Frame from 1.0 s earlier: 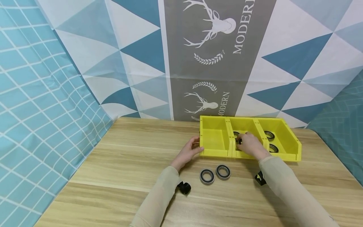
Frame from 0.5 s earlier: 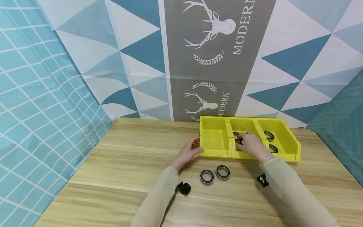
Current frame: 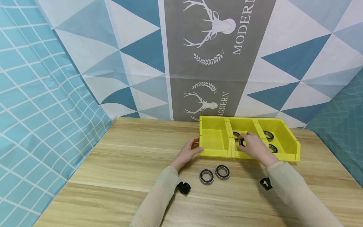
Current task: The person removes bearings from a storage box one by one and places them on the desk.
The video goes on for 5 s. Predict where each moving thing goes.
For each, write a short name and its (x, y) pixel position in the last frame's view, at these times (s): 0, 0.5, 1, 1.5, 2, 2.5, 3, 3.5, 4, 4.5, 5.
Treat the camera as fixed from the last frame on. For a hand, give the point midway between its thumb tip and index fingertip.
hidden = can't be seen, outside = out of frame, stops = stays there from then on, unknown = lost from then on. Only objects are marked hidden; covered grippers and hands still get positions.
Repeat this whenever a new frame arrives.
black and silver ring bearing: (243, 143) (244, 146) (243, 152) (243, 160) (241, 167) (240, 171) (240, 172) (240, 173) (240, 173) (240, 174) (242, 175)
right hand: (236, 144) (237, 147) (236, 154) (235, 163) (234, 170) (233, 175) (233, 177) (233, 177) (233, 178) (232, 178) (232, 166)

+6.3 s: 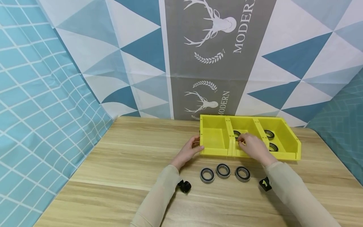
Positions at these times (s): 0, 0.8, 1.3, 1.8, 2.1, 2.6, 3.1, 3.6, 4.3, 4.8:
right hand: (236, 143) (234, 136) (232, 134) (230, 136) (229, 137) (230, 137) (231, 136) (229, 138) (230, 139) (232, 142)

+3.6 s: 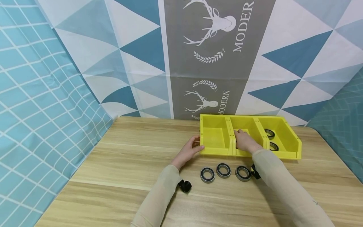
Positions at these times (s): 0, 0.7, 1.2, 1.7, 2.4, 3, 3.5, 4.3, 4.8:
black and silver ring bearing: hidden hidden (238, 139) (239, 138) (243, 139) (249, 143) (255, 149) (257, 161) (258, 165)
right hand: (229, 138) (230, 139) (232, 142) (233, 139) (238, 138) (241, 143) (247, 150) (249, 162) (250, 167)

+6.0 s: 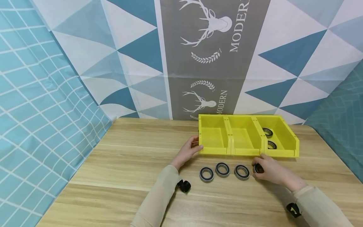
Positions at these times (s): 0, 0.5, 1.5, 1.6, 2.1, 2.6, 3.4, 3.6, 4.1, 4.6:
right hand: (251, 172) (251, 173) (251, 171) (251, 171) (253, 165) (254, 159) (261, 147) (265, 144) (270, 139) (267, 140)

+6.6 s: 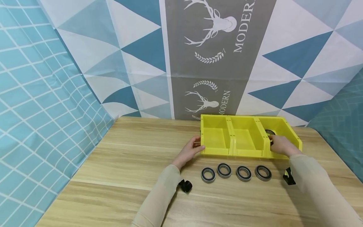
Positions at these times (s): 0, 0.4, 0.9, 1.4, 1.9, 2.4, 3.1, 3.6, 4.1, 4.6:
black and silver ring bearing: (272, 143) (273, 143) (274, 143) (278, 142) (278, 142) (278, 143) (282, 151) (282, 159) (282, 166) (281, 170)
right hand: (268, 142) (268, 143) (268, 143) (271, 144) (271, 144) (272, 144) (276, 152) (275, 160) (275, 168) (274, 173)

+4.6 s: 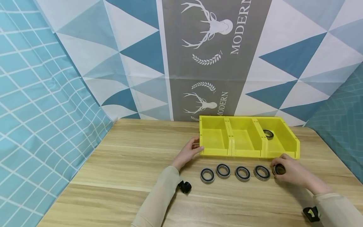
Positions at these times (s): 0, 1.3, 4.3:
right hand: (272, 173) (276, 154) unknown

